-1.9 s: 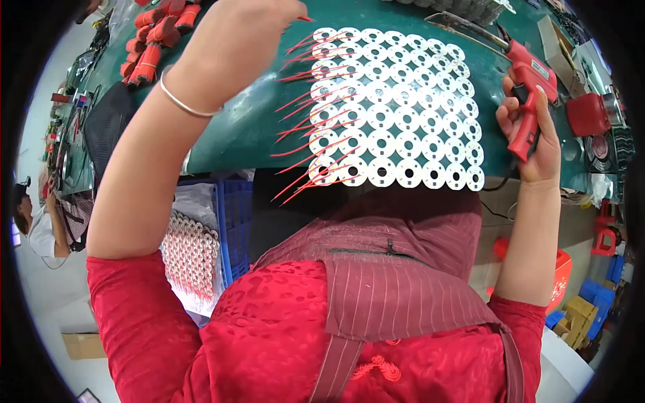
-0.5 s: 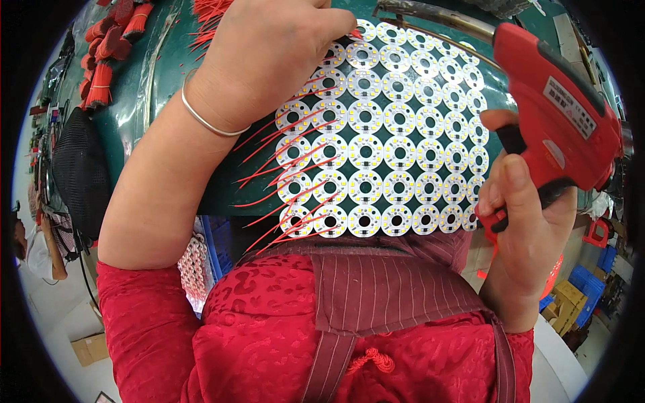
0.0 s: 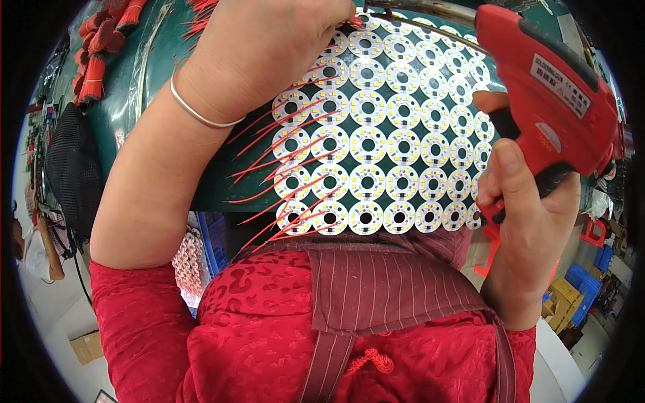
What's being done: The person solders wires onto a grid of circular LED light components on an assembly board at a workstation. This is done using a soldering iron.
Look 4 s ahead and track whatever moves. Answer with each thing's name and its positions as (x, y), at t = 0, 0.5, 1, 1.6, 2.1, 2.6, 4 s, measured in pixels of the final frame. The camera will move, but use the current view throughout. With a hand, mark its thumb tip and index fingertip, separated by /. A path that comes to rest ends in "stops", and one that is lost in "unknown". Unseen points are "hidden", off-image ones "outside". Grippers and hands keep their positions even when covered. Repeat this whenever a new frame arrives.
red soldering gun: (534, 83) (530, 78) (547, 83) (555, 107) (548, 105) stops
bunch of thin red wires: (355, 22) (355, 24) (355, 23) (370, 30) (369, 32) (366, 32) (366, 37)
left hand: (335, 21)/(338, 20) (338, 20)/(341, 20) (333, 19)/(344, 18) (352, 22)/(362, 21) (359, 31)/(361, 26) (357, 29)/(361, 25) (354, 30)/(357, 30)
right hand: (505, 136)/(500, 107) (498, 136)/(497, 116) (516, 127)/(505, 102) (527, 153)/(524, 121) (518, 148)/(510, 133) (512, 144)/(506, 132) (518, 140)/(502, 121)

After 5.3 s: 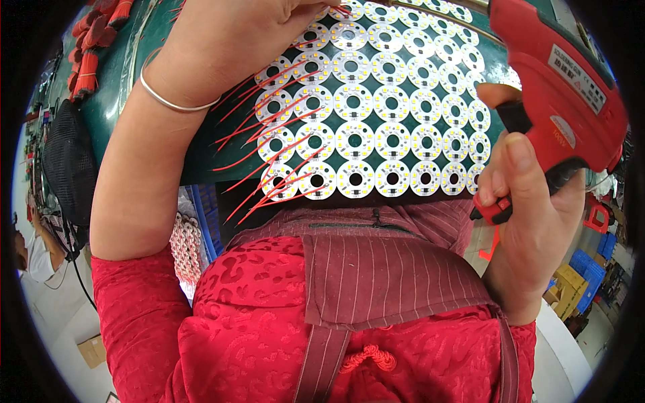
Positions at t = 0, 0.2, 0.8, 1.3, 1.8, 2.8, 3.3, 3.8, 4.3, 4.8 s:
red soldering gun: (549, 79) (539, 75) (527, 67) (548, 83) (549, 104) (548, 103) (575, 138) (539, 138) (524, 140) (519, 138)
bunch of thin red wires: (340, 9) (337, 12) (333, 12) (337, 13) (351, 20) (349, 21) (346, 27) (342, 33) (341, 40) (339, 41)
left hand: (324, 2)/outside (324, 4)/(327, 2) (324, 5)/(323, 5) (320, 3)/(326, 3) (336, 10)/(342, 9) (331, 13)/(334, 11) (325, 1)/outside (324, 27)/(330, 25) (328, 31)/(331, 33) (326, 33)/(329, 35)
right hand: (517, 128)/(507, 98) (506, 130)/(500, 99) (493, 126)/(488, 107) (514, 127)/(501, 141) (511, 151)/(508, 114) (500, 148)/(496, 122) (529, 175)/(525, 127) (490, 185)/(492, 145) (472, 191)/(480, 150) (472, 186)/(477, 151)

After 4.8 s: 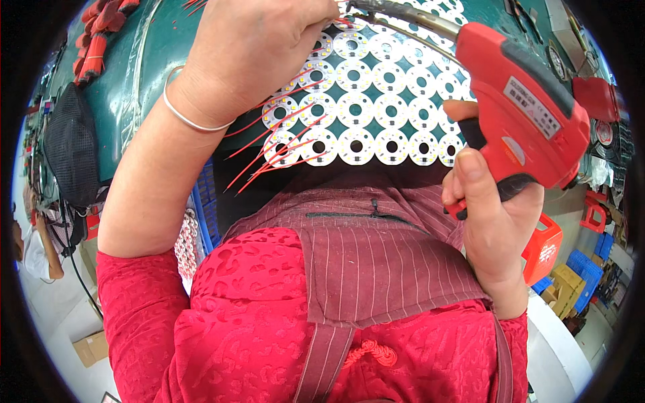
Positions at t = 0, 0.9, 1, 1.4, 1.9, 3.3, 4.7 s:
red soldering gun: (510, 104) (530, 122) (530, 127) (521, 131) (514, 126) (517, 149) (544, 167)
bunch of thin red wires: (343, 21) (350, 23) (353, 26) (355, 32) (354, 32) (347, 48) (352, 45)
left hand: (331, 15)/(333, 15) (331, 11)/(337, 11) (335, 14)/(341, 12) (341, 31)/(351, 23) (344, 30)/(351, 22) (330, 39)/(336, 39) (325, 41)/(338, 35)
right hand: (470, 149)/(472, 120) (485, 161)/(490, 126) (485, 166)/(489, 130) (477, 172)/(479, 143) (469, 169)/(471, 147) (470, 193)/(476, 157) (503, 203)/(505, 159)

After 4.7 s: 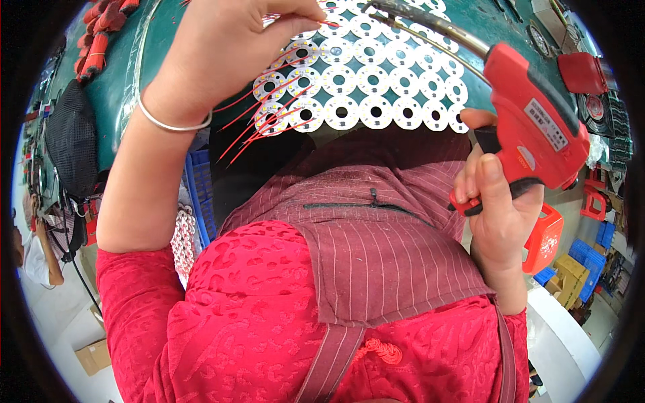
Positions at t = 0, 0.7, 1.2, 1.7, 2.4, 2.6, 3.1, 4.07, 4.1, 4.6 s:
red soldering gun: (526, 116) (509, 123) (499, 119) (491, 116) (511, 131) (511, 138) (499, 141) (508, 138) (508, 139) (502, 139)
bunch of thin red wires: (330, 23) (334, 32) (336, 36) (337, 37) (334, 35) (328, 38) (329, 53) stops
left hand: (305, 22)/(316, 15) (315, 32)/(331, 30) (321, 34)/(328, 34) (323, 35)/(328, 35) (327, 29)/(330, 27) (316, 34)/(321, 32) (318, 50)/(326, 45) (314, 50)/(322, 45) (314, 50)/(322, 46) (305, 46)/(312, 44)
right hand: (491, 155)/(488, 116) (464, 165)/(478, 117) (457, 163)/(457, 135) (450, 162)/(457, 126) (479, 165)/(476, 120) (477, 177)/(479, 126) (462, 183)/(456, 165) (470, 176)/(472, 133) (476, 176)/(473, 132) (463, 180)/(472, 133)

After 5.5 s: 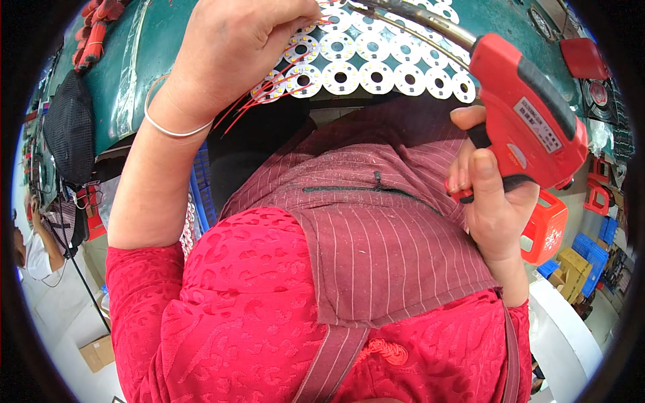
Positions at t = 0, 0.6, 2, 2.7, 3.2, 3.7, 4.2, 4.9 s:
red soldering gun: (516, 111) (522, 127) (511, 119) (504, 117) (519, 124) (511, 134) stops
bunch of thin red wires: (324, 21) (333, 23) (336, 26) (335, 25) (334, 25) (328, 43) stops
left hand: (316, 17)/(317, 13) (321, 19)/(329, 18) (315, 27)/(322, 24) unknown
right hand: (483, 150)/(476, 112) (495, 167)/(489, 114) (482, 160)/(475, 112) (467, 159)/(464, 133) (487, 164)/(477, 130) (475, 178)/(479, 132) (481, 178)/(470, 151) (462, 179)/(465, 155)

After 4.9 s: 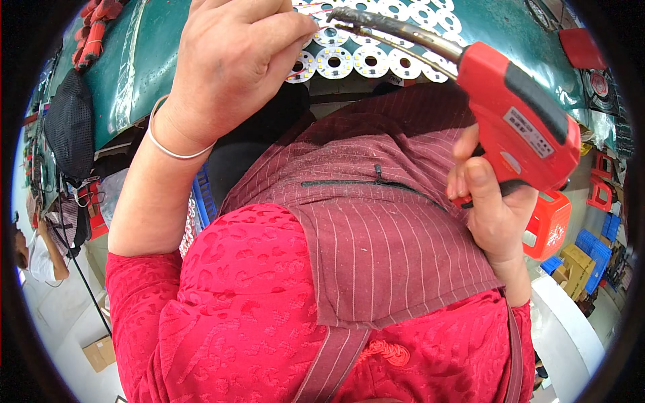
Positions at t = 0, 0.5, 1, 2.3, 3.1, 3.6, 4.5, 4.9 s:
red soldering gun: (507, 116) (522, 120) (529, 110) (530, 119) stops
bunch of thin red wires: (321, 28) outside outside outside outside outside outside outside
left hand: (313, 31)/(314, 31) (311, 40)/(321, 29) outside outside outside outside outside/(157, 11) outside
right hand: (462, 164)/(464, 140) (492, 159)/(480, 115) (499, 147)/(492, 100) (499, 154)/(496, 105) (499, 154)/(495, 105) (503, 157)/(497, 109) stops

